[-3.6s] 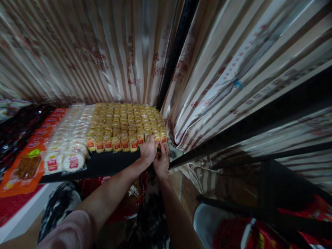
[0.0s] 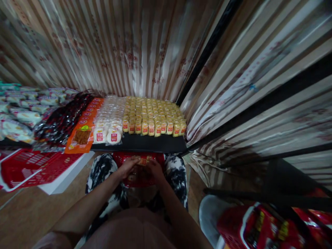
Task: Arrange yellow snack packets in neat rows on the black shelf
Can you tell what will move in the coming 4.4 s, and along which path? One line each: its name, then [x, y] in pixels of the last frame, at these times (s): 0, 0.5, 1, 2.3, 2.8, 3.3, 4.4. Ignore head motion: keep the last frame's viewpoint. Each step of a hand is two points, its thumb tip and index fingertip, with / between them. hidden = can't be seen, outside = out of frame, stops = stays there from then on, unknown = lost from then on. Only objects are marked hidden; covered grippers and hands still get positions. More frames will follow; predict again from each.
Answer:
yellow snack packet with red label: [143, 162] [148, 154] [165, 137] [170, 131] stops
left hand: [142, 159]/[141, 161] [148, 154]/[146, 150] [165, 138]/[166, 132] [171, 137]/[172, 133] [171, 140]/[174, 132] [172, 141]/[174, 132] unknown

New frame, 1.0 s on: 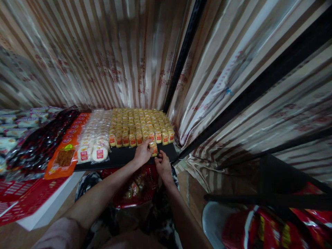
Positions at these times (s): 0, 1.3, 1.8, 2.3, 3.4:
yellow snack packet with red label: [153, 147] [159, 140] stops
left hand: [151, 148]/[153, 142] [159, 147]/[160, 141] [160, 150]/[162, 140] [161, 150]/[162, 141] unknown
right hand: [157, 157]/[159, 151] [163, 147]/[159, 142] [168, 147]/[166, 140] [166, 149]/[164, 141] [136, 177]/[132, 176]

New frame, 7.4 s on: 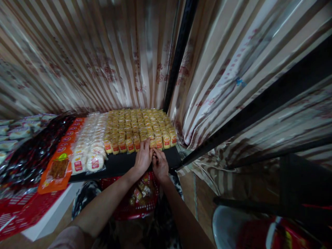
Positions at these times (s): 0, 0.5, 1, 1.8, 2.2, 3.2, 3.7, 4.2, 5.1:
left hand: [150, 149]/[150, 138] [149, 157]/[152, 147] [152, 156]/[152, 146] [151, 164]/[154, 160] [139, 188]/[142, 183] unknown
right hand: [155, 156]/[152, 149] [155, 158]/[152, 148] [157, 155]/[158, 145] [153, 161]/[149, 155] [141, 185]/[137, 179] unknown

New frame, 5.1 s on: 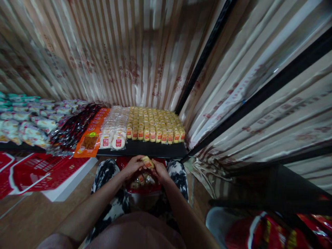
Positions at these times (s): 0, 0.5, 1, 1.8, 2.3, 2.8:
yellow snack packet with red label: [148, 163] [151, 149] [152, 142] [160, 137] stops
left hand: [146, 164]/[148, 159] [149, 147]/[150, 143] [150, 142]/[152, 137] [159, 138]/[159, 134] stops
right hand: [152, 159]/[151, 164] [155, 149]/[153, 152] [154, 147]/[155, 144] [163, 145]/[163, 142] [167, 143]/[164, 139] [166, 145]/[164, 139]

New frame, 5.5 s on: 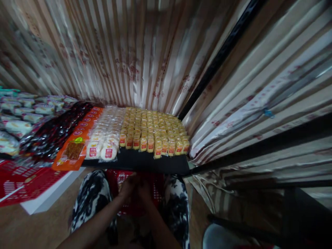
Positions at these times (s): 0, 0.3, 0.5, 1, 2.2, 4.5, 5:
yellow snack packet with red label: hidden [134, 181] [138, 176] [148, 153] [151, 147] stops

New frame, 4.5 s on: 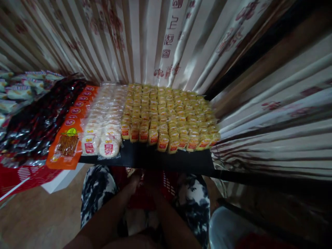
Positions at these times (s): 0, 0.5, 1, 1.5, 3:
yellow snack packet with red label: hidden [141, 183] [139, 182] [135, 180] [153, 141]

